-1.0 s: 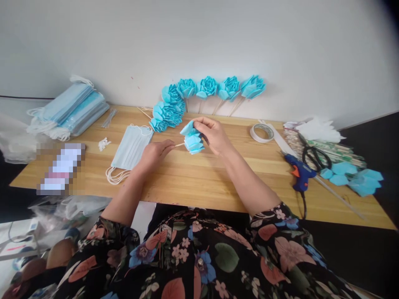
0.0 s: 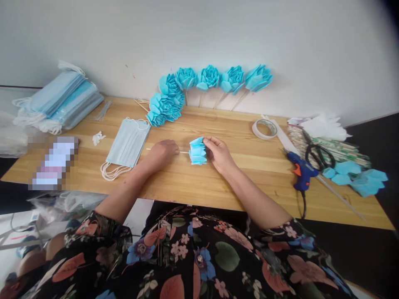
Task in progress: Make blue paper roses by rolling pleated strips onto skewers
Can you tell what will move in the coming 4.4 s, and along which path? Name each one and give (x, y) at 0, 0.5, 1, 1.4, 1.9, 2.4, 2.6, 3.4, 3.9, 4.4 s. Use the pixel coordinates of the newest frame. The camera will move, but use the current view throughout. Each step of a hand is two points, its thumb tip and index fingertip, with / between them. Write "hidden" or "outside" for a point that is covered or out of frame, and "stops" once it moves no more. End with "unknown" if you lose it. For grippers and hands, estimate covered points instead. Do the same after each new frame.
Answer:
left hand: (178, 150)/(175, 156) (179, 149)/(180, 153) (181, 145)/(182, 147) (187, 150)/(191, 150) (186, 150)/(192, 150) (184, 153)/(186, 155) stops

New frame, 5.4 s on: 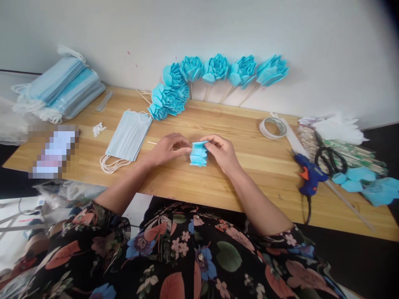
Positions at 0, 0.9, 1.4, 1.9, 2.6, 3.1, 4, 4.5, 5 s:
blue rose on a wooden skewer: (199, 155) (199, 156) (198, 155) (199, 154) (200, 154) (200, 153) (198, 155) (194, 124) (214, 129)
left hand: (192, 149)/(190, 148) (193, 147)/(187, 150) (187, 146)/(190, 143) (194, 145)/(196, 145) (189, 143)/(193, 143) (193, 148)/(194, 148) (192, 146)/(193, 150) (190, 117)/(185, 119) (210, 129)/(205, 131)
right hand: (204, 143)/(200, 142) (206, 145)/(200, 146) (207, 149)/(199, 147) (207, 150)/(200, 140) (207, 146)/(201, 148) (207, 146)/(201, 144) (204, 148)/(200, 150) (221, 134)/(219, 112) (227, 133)/(222, 110)

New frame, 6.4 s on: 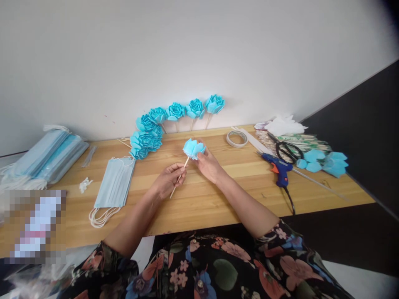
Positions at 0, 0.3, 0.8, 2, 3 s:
blue rose on a wooden skewer: (193, 149) (191, 148) (183, 162) (188, 163) (196, 157)
left hand: (188, 169)/(187, 168) (184, 166)/(184, 166) (184, 170)/(181, 164) (181, 168)/(183, 171) (183, 168)/(183, 176)
right hand: (198, 152)/(197, 134) (209, 155)/(196, 133) (201, 172)/(194, 136) (185, 194)/(199, 138) (196, 172)/(200, 131)

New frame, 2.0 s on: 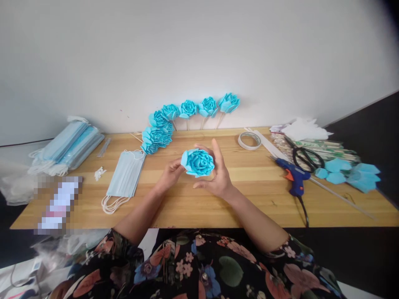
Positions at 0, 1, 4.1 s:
blue rose on a wooden skewer: (198, 162) (206, 156) (182, 154)
left hand: (190, 166)/(191, 169) (192, 166)/(191, 174) (190, 164)/(191, 161)
right hand: (193, 192)/(211, 137) (205, 171)/(212, 130) (196, 170)/(197, 140)

